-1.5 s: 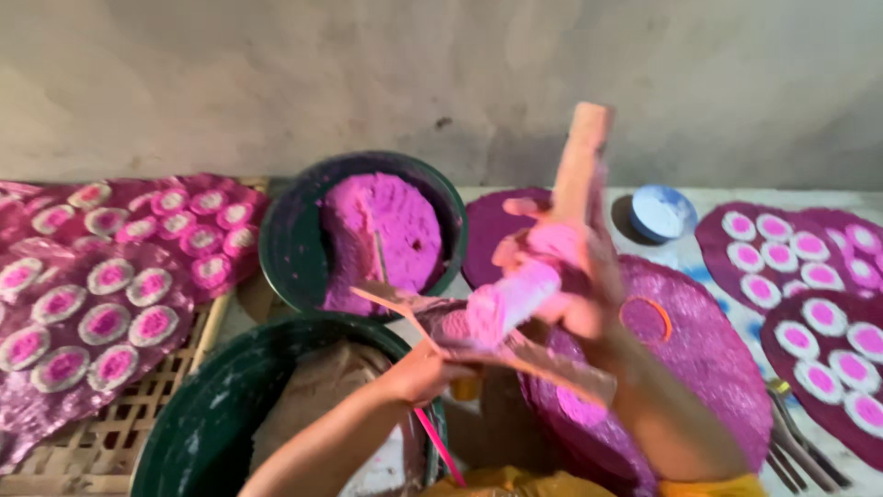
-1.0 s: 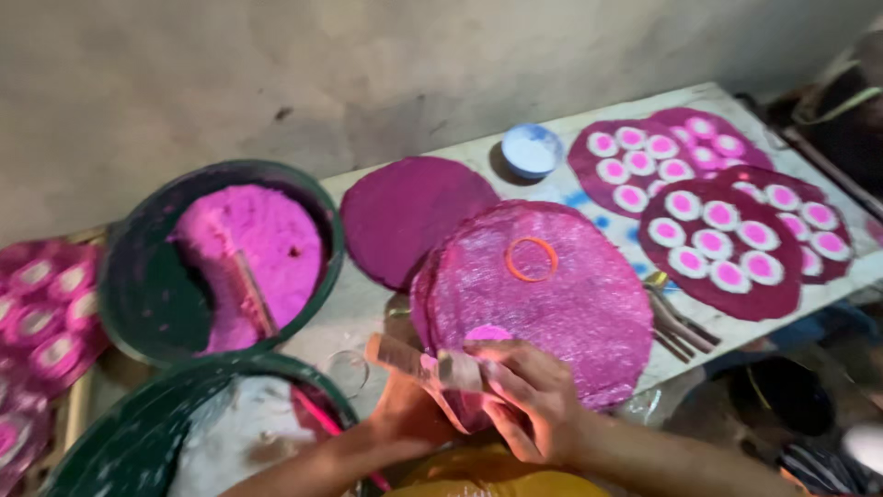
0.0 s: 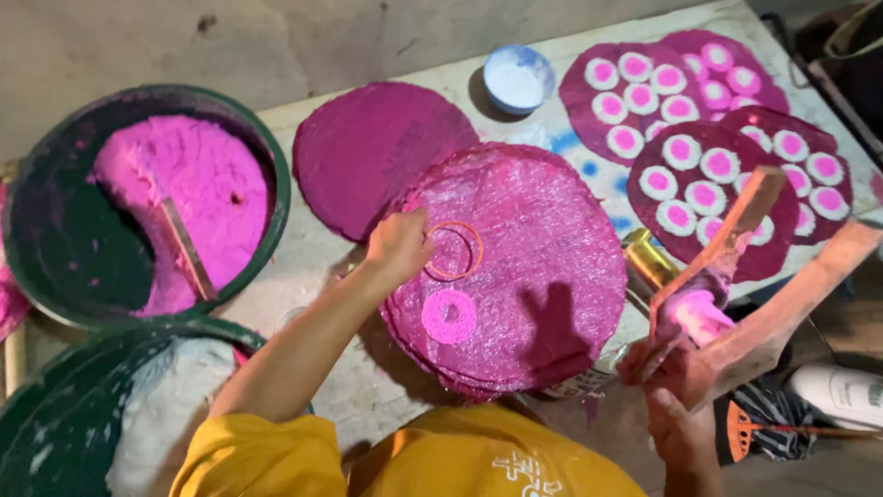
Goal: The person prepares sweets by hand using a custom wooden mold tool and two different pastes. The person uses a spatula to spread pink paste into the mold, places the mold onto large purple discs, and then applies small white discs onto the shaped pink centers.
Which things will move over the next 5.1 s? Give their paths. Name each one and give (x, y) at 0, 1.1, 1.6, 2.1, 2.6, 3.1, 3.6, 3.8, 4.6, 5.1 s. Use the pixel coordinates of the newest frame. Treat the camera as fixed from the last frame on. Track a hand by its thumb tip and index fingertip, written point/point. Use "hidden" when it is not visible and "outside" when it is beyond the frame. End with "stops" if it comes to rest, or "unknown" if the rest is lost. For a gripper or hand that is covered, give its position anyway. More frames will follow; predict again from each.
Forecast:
wooden dough press with brass nozzle: (717, 304) (448, 223) (444, 225) (424, 217) (463, 205) (503, 189) (645, 215) (686, 237) (639, 260) (468, 291)
orange plastic ring: (451, 250) (427, 258) (427, 258) (427, 258) (427, 258) (427, 263) (448, 250) (414, 293) stops
stack of shiny purple discs: (504, 269) (504, 269) (504, 269) (504, 269) (504, 269) (504, 269) (504, 269) (504, 269) (490, 283) (492, 293)
left hand: (429, 238)/(423, 232) (329, 183)/(347, 165) (336, 184)/(354, 182) (313, 172)/(340, 173) (369, 169)/(423, 173) (446, 267)/(404, 211) (472, 266)/(428, 201) (433, 201)/(391, 169) (420, 316)/(426, 290) (317, 237)/(394, 213)
right hand: (661, 397)/(654, 338) (513, 213)/(519, 264) (501, 222)/(516, 269) (477, 227)/(501, 266) (519, 215)/(535, 253) (552, 228)/(506, 221) (667, 294)/(601, 261) (702, 320)/(622, 279) (671, 345)/(596, 303) (537, 296)/(504, 320)

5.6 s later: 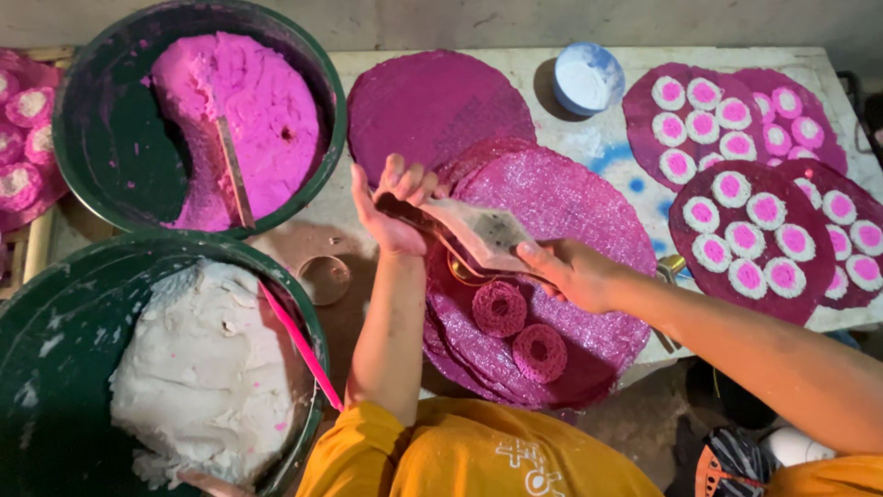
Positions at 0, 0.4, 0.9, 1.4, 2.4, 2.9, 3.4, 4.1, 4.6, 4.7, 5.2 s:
wooden dough press with brass nozzle: (476, 237) (491, 223) (497, 220) (508, 196) (743, 279) (471, 445) (254, 465) outside outside outside outside
orange plastic ring: (470, 262) (470, 262) (470, 262) (470, 262) (522, 210) (508, 216) stops
long wooden spatula: (235, 171) (235, 171) (235, 171) (235, 171) (235, 171) (235, 171) (235, 171) (204, 178) (235, 169) (224, 188) (247, 219)
left hand: (352, 169)/(390, 186) (384, 159)/(409, 178) (395, 160)/(414, 180) (440, 197)/(474, 208) (557, 251)/(538, 150) (534, 407)/(541, 398) (262, 449)/(271, 432) (10, 362)/(12, 339) outside outside outside
right hand: (525, 245)/(538, 285) (536, 234)/(538, 250) (540, 230)/(551, 254) (559, 230)/(549, 243) (745, 350)/(674, 313) (601, 451)/(598, 420) outside/(393, 479) (143, 151)/(175, 117) (244, 160)/(231, 160) (232, 184)/(204, 179) (261, 221)/(248, 214)

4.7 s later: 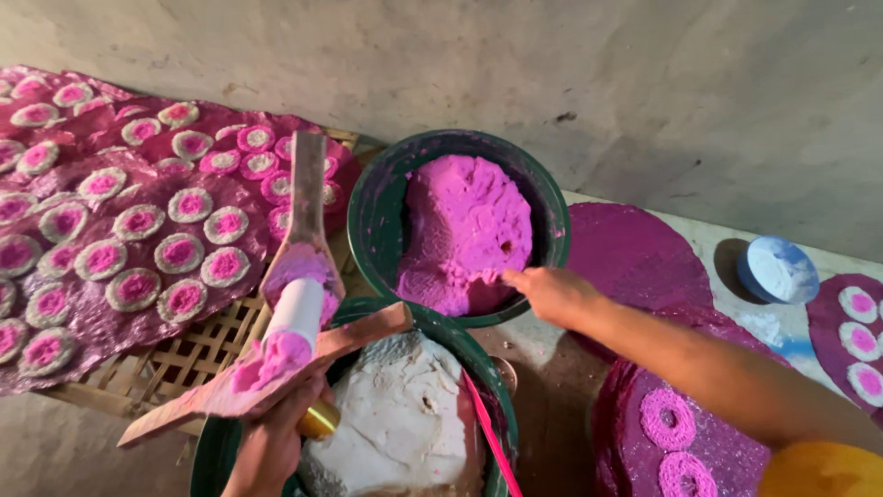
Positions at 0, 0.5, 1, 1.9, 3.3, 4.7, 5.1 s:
wooden dough press with brass nozzle: (287, 338) (287, 282) (502, 296) (508, 260) (513, 306) (392, 209) (641, 360)
long wooden spatula: (486, 276) (492, 305) (616, 311) (543, 291) (628, 325) (530, 270) (482, 244)
left hand: (312, 382)/(319, 375) (318, 321)/(312, 305) (502, 344)/(505, 301) (520, 293)/(496, 242) (523, 342)/(506, 278) (423, 260)/(418, 230) (585, 421)/(598, 381)
right hand: (527, 286)/(500, 273) (536, 324)/(520, 312) (595, 360)/(573, 335) (606, 364)/(591, 321) (688, 395)/(654, 359) (567, 310)/(547, 300) (804, 333)/(695, 259)

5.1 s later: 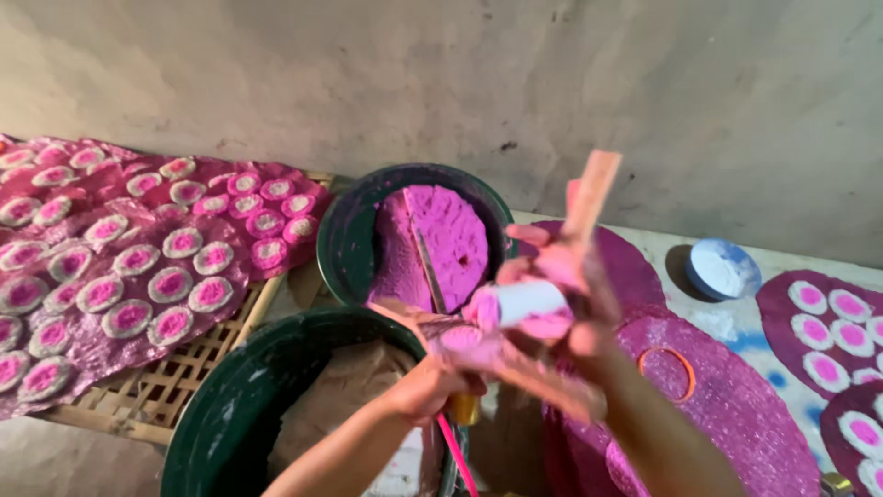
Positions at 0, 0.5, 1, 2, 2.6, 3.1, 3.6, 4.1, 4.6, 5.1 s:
wooden dough press with brass nozzle: (510, 318) (553, 453) (756, 474) outside outside outside (783, 465) (744, 404) (709, 393) (694, 370)
orange plastic ring: (666, 374) (666, 374) (665, 380) (663, 391) (679, 411) stops
stack of shiny purple discs: (683, 411) (683, 411) (717, 454) (693, 438) (713, 444) stops
left hand: (484, 385)/(497, 351) (551, 466)/(558, 467) (672, 454)/(730, 428) (620, 430)/(651, 405) (814, 280)/(823, 255) (643, 267)/(652, 254) (699, 357)/(753, 335) (639, 314)/(672, 306) (611, 304)/(627, 309) (618, 280)/(634, 287)
right hand: (590, 264)/(531, 227) outside/(631, 445) outside outside outside outside outside (832, 445)/(784, 468) (785, 422)/(756, 472) (756, 414)/(747, 467)

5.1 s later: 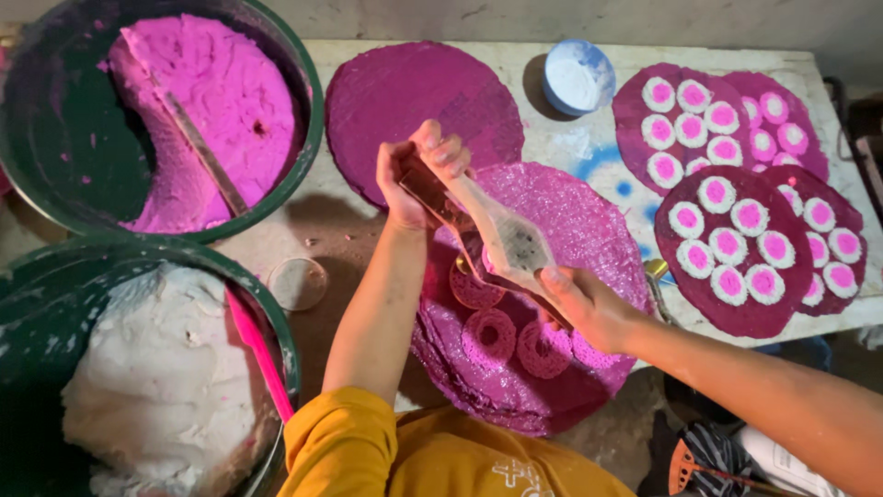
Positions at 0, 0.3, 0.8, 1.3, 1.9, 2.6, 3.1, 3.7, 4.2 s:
wooden dough press with brass nozzle: (494, 237) (523, 271) (684, 314) (712, 334) (690, 337) (536, 314) (495, 247) (492, 234) (583, 239)
orange plastic ring: (477, 282) (477, 282) (475, 281) (501, 233) (494, 282) (494, 282) (494, 282) (494, 282) (478, 290)
stack of shiny purple discs: (527, 297) (527, 297) (527, 297) (527, 297) (533, 308) (542, 315) stops
left hand: (404, 145)/(425, 151) (443, 186)/(474, 179) (466, 310)/(483, 236) (488, 254)/(465, 170) (440, 304)/(443, 255) (422, 207)/(507, 193) (369, 167)/(407, 179) (386, 155)/(414, 170) (473, 262)/(470, 209)
right hand: (550, 270)/(546, 315) (594, 296)/(581, 338) (716, 401)/(616, 337) (740, 430)/(638, 360) (715, 429)/(626, 351) (604, 343)/(552, 375) (551, 256)/(554, 305) (545, 249)/(548, 289) (646, 271)/(620, 313)

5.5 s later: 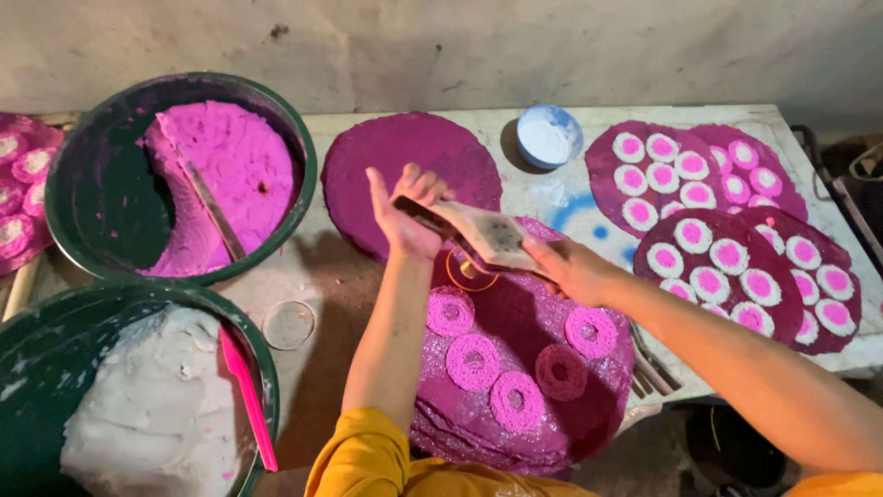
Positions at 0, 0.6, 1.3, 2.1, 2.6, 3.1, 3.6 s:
wooden dough press with brass nozzle: (483, 237) (492, 233) (578, 231) (668, 309) outside outside (78, 274)
orange plastic ring: (472, 266) (472, 266) (470, 261) (522, 306) (507, 310) stops
left hand: (364, 170)/(405, 187) (393, 172)/(420, 192) (487, 270)/(455, 225) (539, 338)/(530, 259) (454, 489)/(476, 466) outside (103, 343)/(125, 329)
right hand: (529, 241)/(538, 283) (533, 237)/(543, 261) (626, 266)/(596, 300) (683, 374)/(628, 371) outside/(542, 439) outside (109, 191)/(45, 136)

